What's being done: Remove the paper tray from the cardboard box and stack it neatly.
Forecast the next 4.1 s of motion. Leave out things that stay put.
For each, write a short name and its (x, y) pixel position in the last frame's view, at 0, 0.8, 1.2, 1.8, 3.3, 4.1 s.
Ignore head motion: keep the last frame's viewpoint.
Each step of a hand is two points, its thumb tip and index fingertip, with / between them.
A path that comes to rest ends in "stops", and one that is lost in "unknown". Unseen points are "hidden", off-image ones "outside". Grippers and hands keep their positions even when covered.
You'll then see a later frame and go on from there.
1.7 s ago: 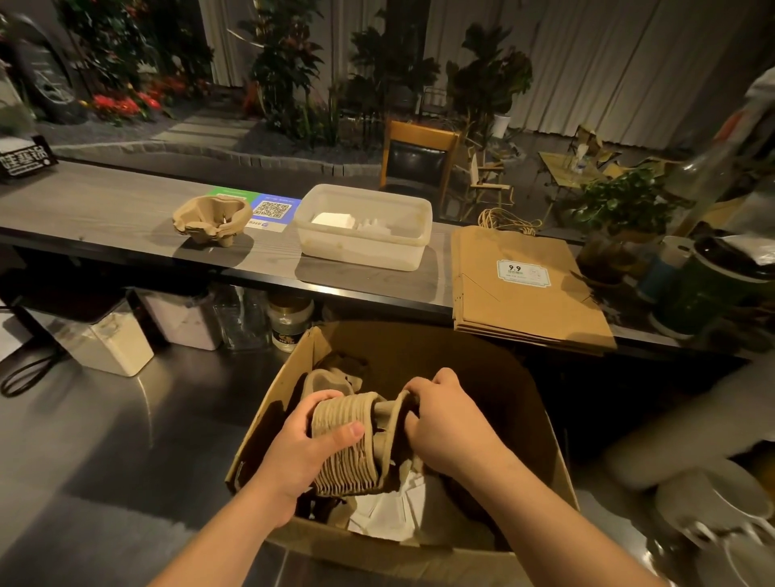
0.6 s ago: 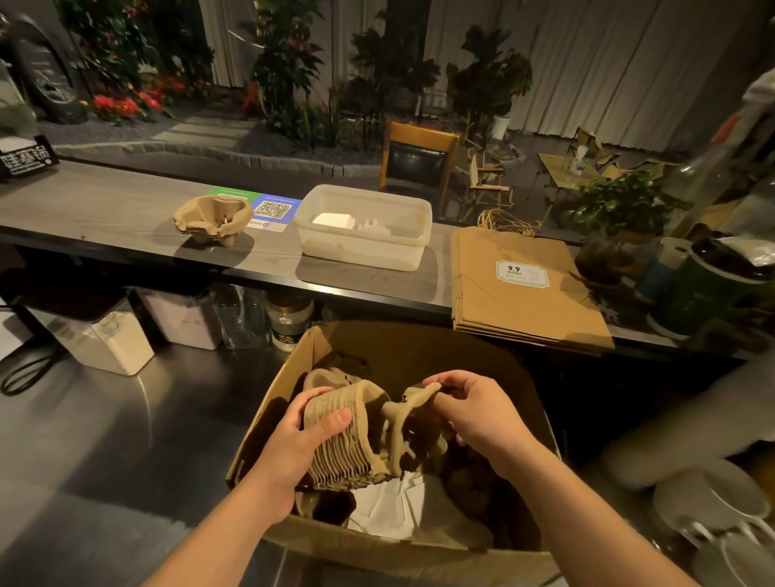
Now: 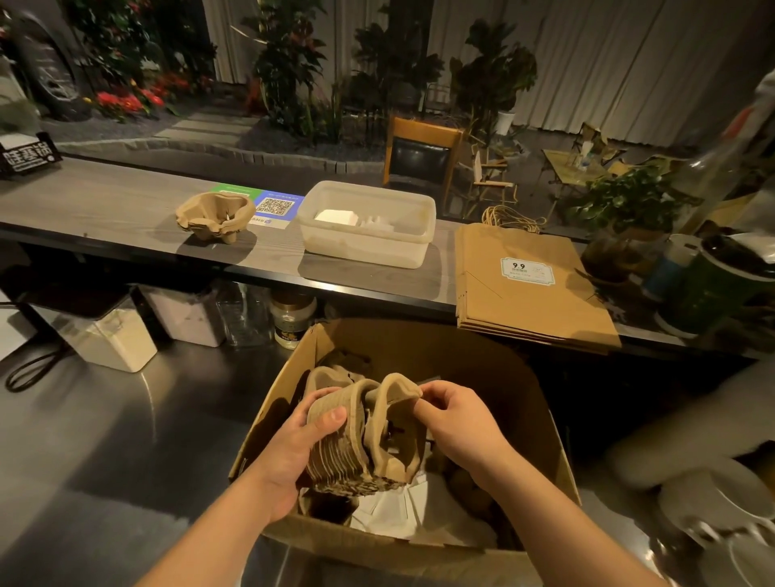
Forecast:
stack of brown pulp cup trays: (343, 438) (355, 427) (357, 426) (356, 427) (350, 424) (336, 419)
brown pulp cup tray: hidden (433, 436) (434, 436) (423, 436) (430, 385) (396, 383)
brown pulp cup tray: (472, 494) (472, 494) (472, 494) hidden (462, 477) (422, 500)
left hand: (351, 418)/(349, 391) (349, 397)/(342, 387) (346, 403)/(341, 389) (347, 403)/(343, 387) (345, 394)/(333, 386) (340, 405)/(324, 373)
right hand: (409, 394)/(402, 394) (454, 405)/(457, 405) (438, 461)/(453, 427) (434, 483)/(442, 407) (428, 419)/(415, 432) (397, 386)/(380, 418)

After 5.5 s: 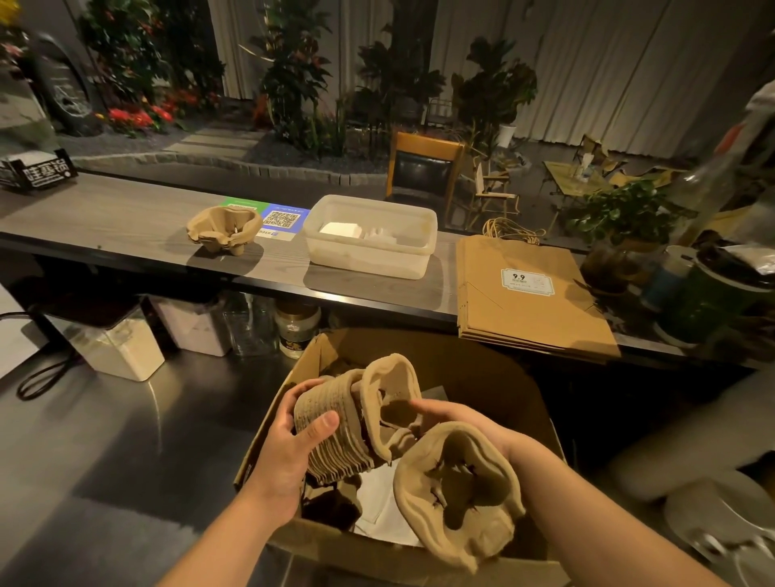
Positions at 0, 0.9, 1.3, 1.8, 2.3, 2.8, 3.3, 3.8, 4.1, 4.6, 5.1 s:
stack of brown pulp cup trays: (335, 427) (344, 425) (351, 422) (297, 376) (273, 367) (275, 370) (284, 373) (298, 397) (300, 423) stops
brown pulp cup tray: (458, 494) (425, 407) (382, 403) hidden hidden hidden hidden hidden hidden hidden hidden
brown pulp cup tray: hidden hidden hidden hidden (347, 402) (346, 395) (361, 372) (391, 360) (363, 385) (359, 387) (357, 391)
brown pulp cup tray: hidden hidden hidden hidden hidden hidden hidden (394, 419) (412, 405) (408, 420) (410, 420)
left hand: (344, 429)/(332, 383) (339, 414)/(341, 388) (338, 400)/(346, 381) (254, 345)/(285, 347) (220, 342)/(270, 348) (218, 345)/(268, 346) (237, 346)/(277, 347) (262, 379)/(286, 366) (279, 395)/(292, 378) (281, 411)/(291, 384) (279, 416)/(288, 384)
right hand: (403, 402)/(392, 421) (423, 351)/(409, 373) (380, 365)/(374, 354) (399, 355)/(393, 361) (349, 391)/(384, 387) (333, 416)/(364, 385) (350, 377)/(368, 384) (411, 366)/(393, 371) (395, 363)/(378, 375) (377, 370)/(371, 382) (390, 372)/(376, 387)

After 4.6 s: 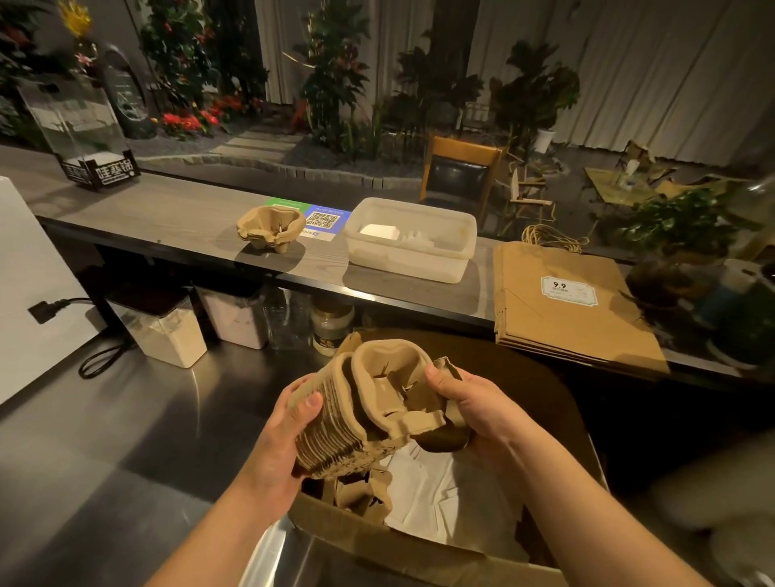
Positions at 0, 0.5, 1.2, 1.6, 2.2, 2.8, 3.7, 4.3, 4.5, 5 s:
stack of brown pulp cup trays: (339, 418) (341, 416) (354, 410) (352, 409) (340, 412) (333, 378) (326, 383) (326, 383) (331, 386) (351, 402)
brown pulp cup tray: (446, 421) (446, 422) (443, 438) (432, 337) (388, 354) hidden hidden hidden hidden hidden
brown pulp cup tray: (362, 495) (362, 495) (362, 495) (362, 495) (362, 495) (362, 495) (344, 485) (413, 456) (445, 423) (429, 368)
brown pulp cup tray: hidden hidden hidden hidden hidden hidden hidden (432, 409) (466, 376) (468, 306)
left hand: (324, 402)/(331, 378) (323, 406)/(328, 378) (327, 404)/(329, 371) (304, 376)/(334, 375) (297, 370)/(340, 378) (276, 351)/(316, 345) (281, 361)/(306, 357) (280, 361)/(305, 357) (279, 365)/(310, 355) (322, 379)/(342, 366)
right hand: (417, 369)/(408, 381) (428, 373)/(413, 386) (415, 365)/(405, 398) (435, 360)/(425, 362) (405, 409)/(387, 395) (409, 354)/(387, 333) (333, 496)/(354, 443) (424, 437)/(434, 417) (454, 402)/(448, 407) (459, 336)/(450, 333)

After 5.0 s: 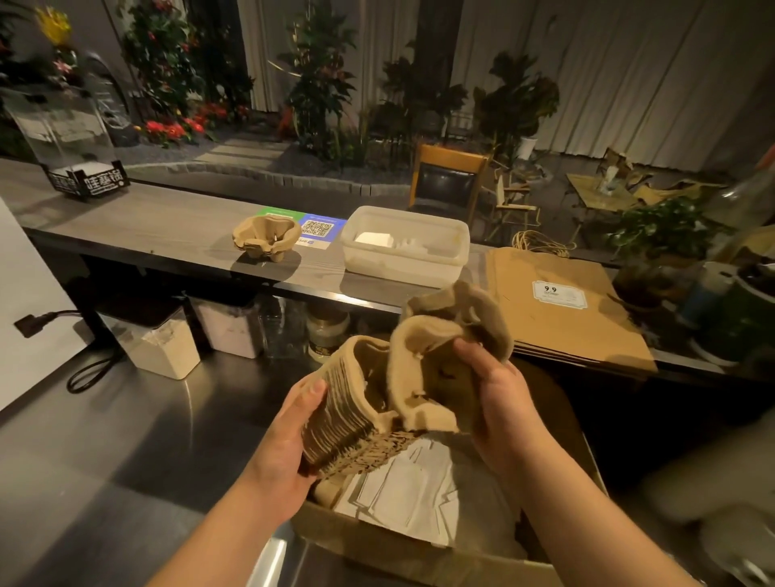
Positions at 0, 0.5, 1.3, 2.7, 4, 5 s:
stack of brown pulp cup trays: (355, 409) (365, 426) (375, 414) (346, 406) (314, 361) (337, 396)
brown pulp cup tray: (430, 373) (414, 369) (393, 379) hidden hidden hidden
brown pulp cup tray: (466, 311) (441, 305) (428, 299) hidden hidden hidden
brown pulp cup tray: (329, 490) (329, 490) (329, 490) (329, 490) (329, 490) (438, 372)
left hand: (327, 387)/(343, 373) (326, 382)/(351, 378) (332, 413)/(366, 387) (322, 371)/(342, 364) (255, 349)/(301, 345) (277, 373)/(324, 369)
right hand: (459, 341)/(449, 338) (442, 336)/(430, 336) (444, 316)/(446, 287) (356, 351)/(339, 303) (377, 451)/(357, 442) (459, 370)/(440, 372)

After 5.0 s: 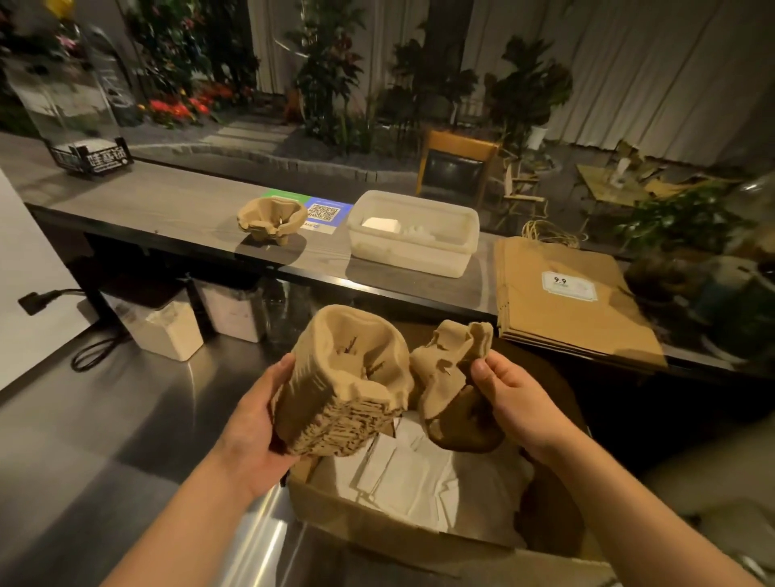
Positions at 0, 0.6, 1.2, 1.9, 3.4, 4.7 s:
stack of brown pulp cup trays: (343, 382) (380, 433) (371, 420) (388, 414) (278, 159) (262, 184)
brown pulp cup tray: (448, 361) (457, 353) (472, 341) (420, 365) hidden hidden
brown pulp cup tray: (464, 424) (433, 420) hidden hidden hidden hidden
left hand: (283, 357)/(330, 354) (351, 393)/(363, 391) (334, 384)/(349, 381) (333, 380)/(376, 411) (259, 200)/(256, 158) (210, 213)/(203, 211)
right hand: (467, 360)/(447, 361) (410, 360)/(385, 334) (476, 309)/(470, 277) (458, 423)/(459, 416) (250, 184)/(302, 140) (256, 201)/(290, 170)

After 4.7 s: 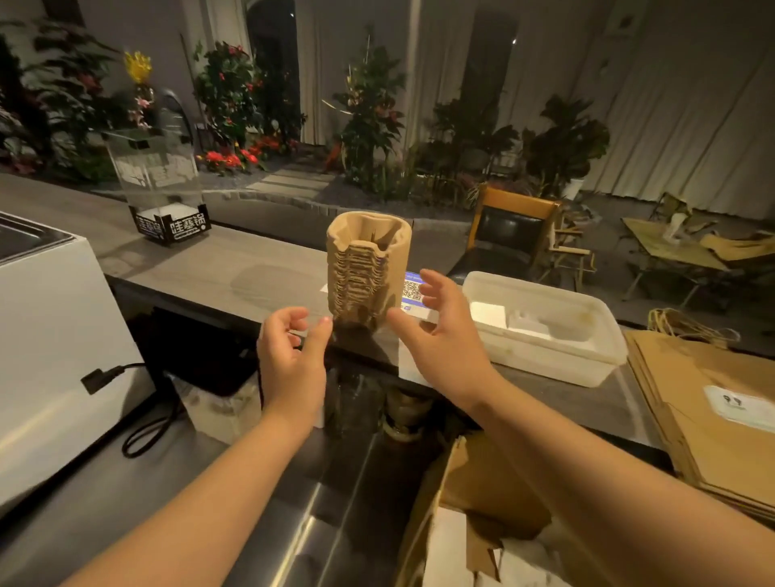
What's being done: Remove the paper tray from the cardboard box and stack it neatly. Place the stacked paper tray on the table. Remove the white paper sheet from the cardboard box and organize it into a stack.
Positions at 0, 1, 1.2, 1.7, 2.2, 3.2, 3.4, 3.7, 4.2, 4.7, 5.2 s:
bunch of white paper sheets: (515, 563) outside outside outside (560, 551) outside outside stops
left hand: (326, 318)/(312, 310) outside/(499, 565) unknown

